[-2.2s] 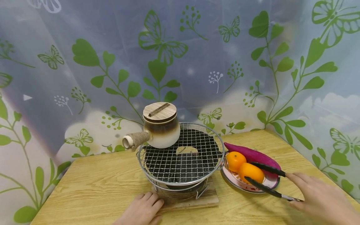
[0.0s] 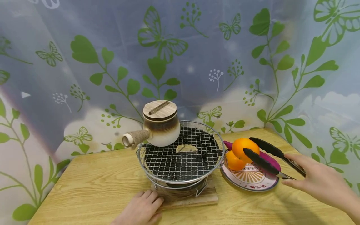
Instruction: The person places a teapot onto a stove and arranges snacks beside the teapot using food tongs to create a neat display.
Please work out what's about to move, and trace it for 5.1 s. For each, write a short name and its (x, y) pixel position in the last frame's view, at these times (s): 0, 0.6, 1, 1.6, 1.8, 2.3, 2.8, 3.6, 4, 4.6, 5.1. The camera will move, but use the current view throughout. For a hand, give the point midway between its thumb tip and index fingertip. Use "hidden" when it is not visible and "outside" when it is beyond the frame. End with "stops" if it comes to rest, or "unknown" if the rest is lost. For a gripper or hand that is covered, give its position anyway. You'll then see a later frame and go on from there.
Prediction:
black and steel food tongs: (282, 176) (280, 165) (264, 167) (232, 178) (227, 177) (216, 181) (206, 177) (196, 169) (195, 167) (203, 165) (207, 161)
orange: (245, 150) (237, 136) (220, 139) (187, 155) (181, 158) (171, 162) (164, 159) (159, 155) (162, 153) (167, 152) (171, 150)
right hand: (278, 166) (272, 154) (257, 154) (226, 165) (221, 167) (211, 170) (203, 166) (195, 161) (195, 159) (202, 155) (208, 152)

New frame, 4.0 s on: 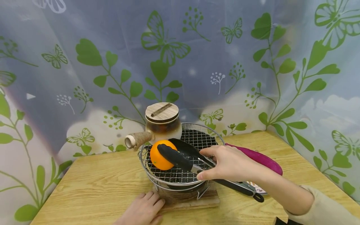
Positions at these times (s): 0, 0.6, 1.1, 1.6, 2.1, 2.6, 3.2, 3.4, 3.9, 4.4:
black and steel food tongs: (197, 169) (204, 167) (209, 163) (212, 166) (211, 172) (207, 175) (196, 178) (196, 178) (208, 174) (233, 168)
orange: (164, 155) (169, 154) (173, 152) (177, 154) (177, 154) (172, 155) (163, 158) stops
right hand: (197, 161) (204, 157) (209, 153) (211, 155) (211, 159) (208, 160) (198, 163) (198, 163) (208, 158) (230, 153)

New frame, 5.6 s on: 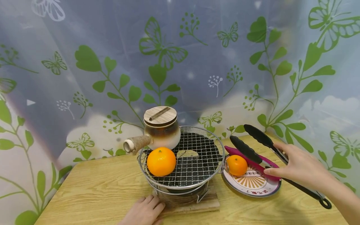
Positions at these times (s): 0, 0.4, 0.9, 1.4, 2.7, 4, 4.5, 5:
black and steel food tongs: (265, 165) (266, 168) (262, 174) (258, 180) (254, 186) (255, 187) (257, 187) (258, 187)
right hand: (263, 154) (265, 159) (262, 164) (259, 171) (256, 177) (256, 179) stops

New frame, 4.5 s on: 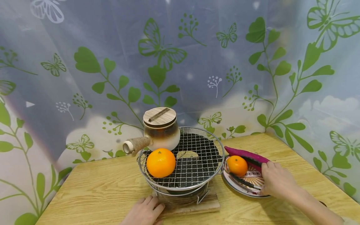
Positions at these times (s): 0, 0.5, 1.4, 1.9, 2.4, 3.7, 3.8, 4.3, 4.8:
black and steel food tongs: (257, 187) (258, 187) (272, 178) (277, 169) (272, 164) (256, 170) (255, 172) (247, 181) (242, 184)
orange: (237, 166) (237, 166) (246, 154) (248, 145) (242, 139) (214, 145) (211, 147) (202, 159) (196, 164)
right hand: (258, 180) (259, 180) (270, 167) (275, 159) (271, 153) (252, 154) (250, 155) (242, 162) (236, 165)

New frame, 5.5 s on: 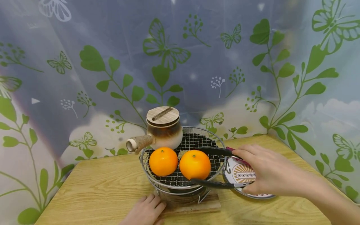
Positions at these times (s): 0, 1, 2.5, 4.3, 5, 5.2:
black and steel food tongs: (240, 186) (249, 179) (274, 167) (283, 191) (282, 190) (280, 190)
right hand: (234, 166) (243, 162) (276, 157) (283, 184) (281, 186) (280, 186)

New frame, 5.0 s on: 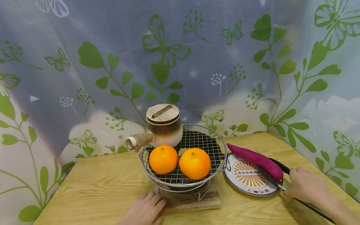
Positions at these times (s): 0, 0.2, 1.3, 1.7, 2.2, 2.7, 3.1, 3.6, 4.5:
black and steel food tongs: (282, 187) (280, 188) (280, 187) (281, 188) (279, 187) (278, 187) (277, 184) (278, 172) (269, 160)
long purple sweet potato: (258, 159) (258, 159) (256, 158) (256, 158) (256, 158) (255, 158) (254, 154) (254, 142) (241, 128)
right hand: (281, 183) (280, 184) (280, 182) (280, 182) (280, 182) (280, 182) (278, 180) (279, 171) (270, 157)

